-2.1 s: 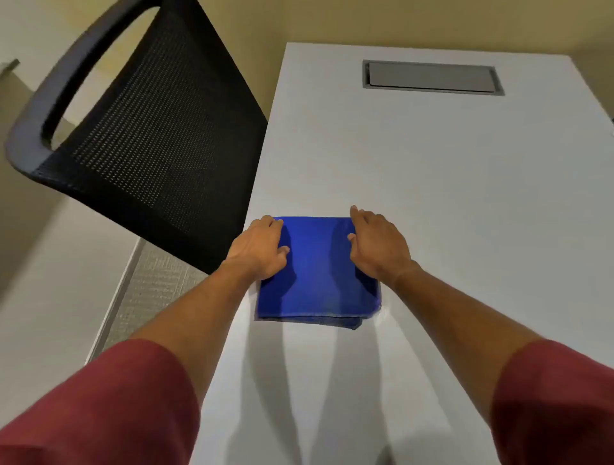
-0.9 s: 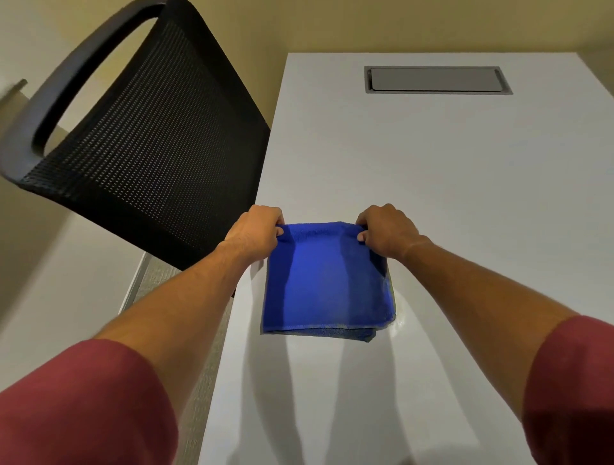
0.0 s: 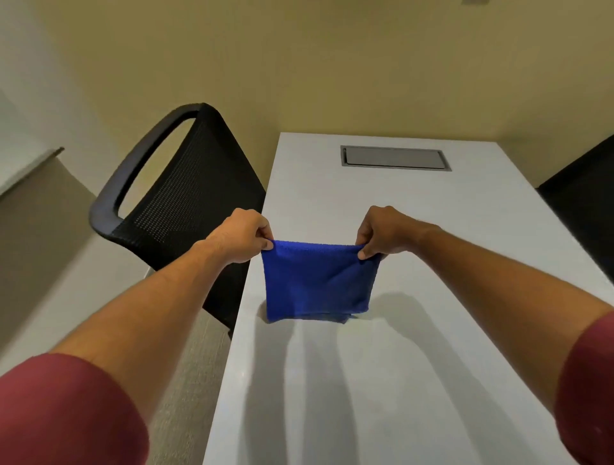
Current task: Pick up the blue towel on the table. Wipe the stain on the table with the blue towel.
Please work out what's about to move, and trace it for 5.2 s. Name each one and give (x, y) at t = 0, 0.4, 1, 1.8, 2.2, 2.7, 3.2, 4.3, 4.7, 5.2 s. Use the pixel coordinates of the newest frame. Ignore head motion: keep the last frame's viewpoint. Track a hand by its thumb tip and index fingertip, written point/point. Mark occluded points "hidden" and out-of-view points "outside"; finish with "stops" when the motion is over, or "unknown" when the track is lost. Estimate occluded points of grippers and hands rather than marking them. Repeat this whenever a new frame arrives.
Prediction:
blue towel: (319, 280) (370, 234) outside hidden outside outside outside outside outside outside
left hand: (272, 240)/(273, 239) (298, 173)/(301, 174) outside/(607, 235) unknown
right hand: (365, 255)/(362, 253) (452, 207)/(450, 199) outside unknown

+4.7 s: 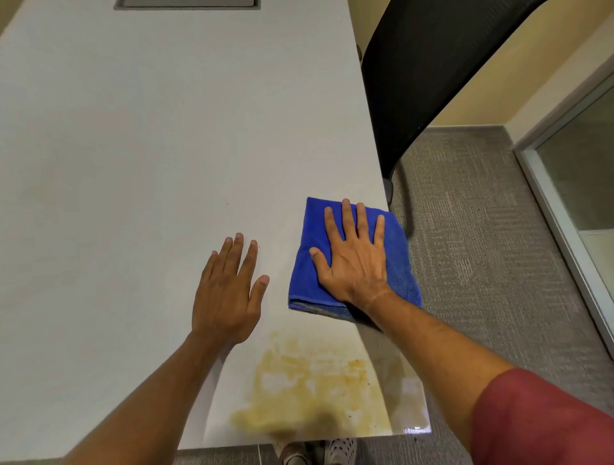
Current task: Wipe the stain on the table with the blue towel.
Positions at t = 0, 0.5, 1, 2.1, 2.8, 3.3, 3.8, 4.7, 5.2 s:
blue towel: (353, 261) (365, 281) (361, 295) (307, 353) (326, 385) (314, 392) (373, 392) (396, 392) (334, 393)
left hand: (260, 276)/(250, 242) (260, 275)/(249, 240) (250, 284)/(240, 248) (210, 358)/(195, 318) (211, 384)/(196, 341) (213, 383)/(197, 341) (228, 385)/(209, 340) (233, 387)/(213, 340) (232, 386)/(214, 338)
right hand: (315, 248)/(333, 210) (350, 262)/(382, 232) (338, 277)/(353, 238) (236, 379)/(242, 324) (268, 411)/(282, 361) (243, 413)/(261, 361) (337, 412)/(352, 360) (363, 401)/(385, 355) (263, 454)/(276, 380)

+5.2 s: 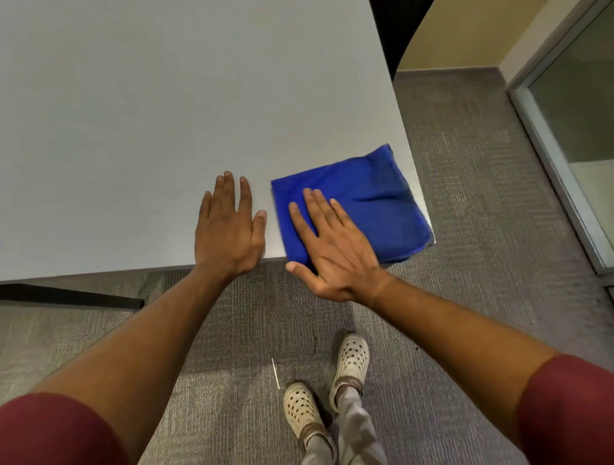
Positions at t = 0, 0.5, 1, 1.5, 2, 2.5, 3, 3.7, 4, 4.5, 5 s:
blue towel: (351, 207) (349, 211) (384, 219) (370, 219) (369, 218) (371, 216) (386, 211) (364, 136) (364, 124) (369, 153) (367, 120)
left hand: (259, 211)/(239, 178) (257, 214)/(240, 179) (255, 218)/(239, 182) (255, 218)/(239, 183) (259, 219)/(241, 183) (267, 211)/(247, 175) (275, 193)/(253, 160) (280, 130)/(258, 105) (280, 129)/(257, 105) (285, 127)/(260, 103) (287, 128)/(260, 101)
right hand: (290, 261)/(298, 204) (303, 264)/(304, 211) (351, 255)/(361, 207) (341, 254)/(343, 209) (321, 259)/(324, 208) (374, 222)/(427, 227) (384, 227)/(426, 217) (371, 123)/(401, 109) (374, 123)/(405, 108) (370, 116)/(400, 97) (376, 77)/(400, 68)

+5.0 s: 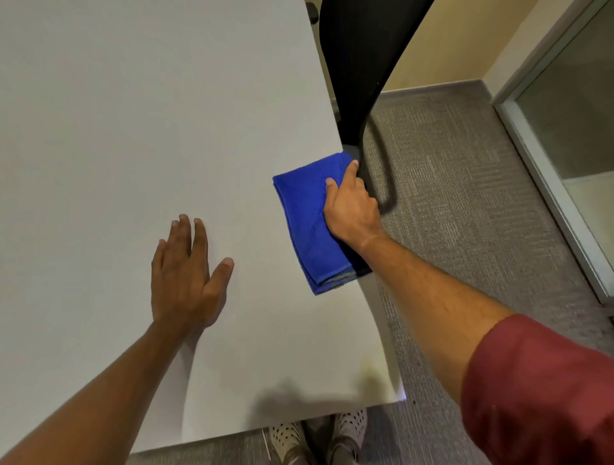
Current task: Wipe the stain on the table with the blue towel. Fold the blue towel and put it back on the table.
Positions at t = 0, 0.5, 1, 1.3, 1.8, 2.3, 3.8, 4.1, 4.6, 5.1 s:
blue towel: (324, 222) (334, 279) (359, 358) (355, 379) (272, 407) (267, 396) (228, 454) outside hidden hidden
left hand: (226, 259)/(195, 222) (225, 261)/(193, 223) (196, 347)/(170, 289) (191, 373)/(167, 308) (202, 381)/(194, 323) (206, 359)/(213, 340) (110, 404)/(99, 401) outside unknown
right hand: (330, 179)/(358, 161) (344, 243)/(372, 215) (338, 346)/(373, 296) (325, 387)/(371, 339) (220, 425)/(260, 362) (312, 354)/(305, 335) (302, 364)/(284, 354) (212, 385)/(186, 365) unknown

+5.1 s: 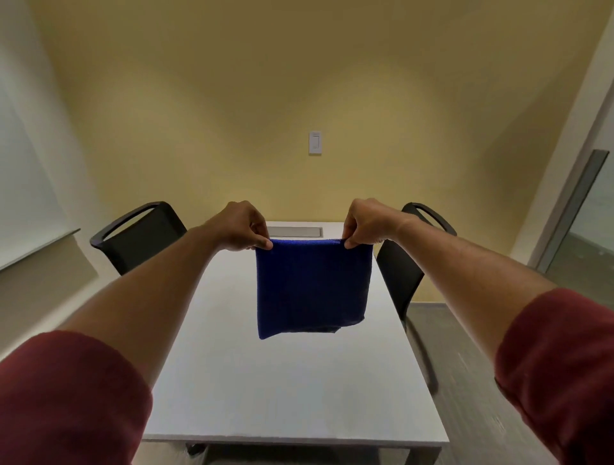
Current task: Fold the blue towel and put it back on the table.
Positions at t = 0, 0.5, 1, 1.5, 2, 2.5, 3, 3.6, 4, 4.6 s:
blue towel: (312, 287) (280, 255) (244, 245) (192, 234) (179, 247) (185, 266) (191, 293) (199, 298) stops
left hand: (267, 246)/(264, 243) (240, 226)/(236, 224) (203, 216)/(199, 214) (164, 206)/(160, 205) (153, 225)/(151, 224) (162, 254)/(160, 253) (174, 273)/(174, 273) (176, 308)/(180, 305) (173, 317)/(175, 314) (165, 315)/(166, 319)
right hand: (347, 243)/(342, 239) (309, 223)/(306, 220) (269, 215)/(267, 211) (222, 209)/(222, 206) (207, 227)/(206, 224) (210, 253)/(210, 252) (217, 274)/(216, 273) (213, 301)/(212, 303) (209, 317)/(211, 315) (206, 314)/(205, 317)

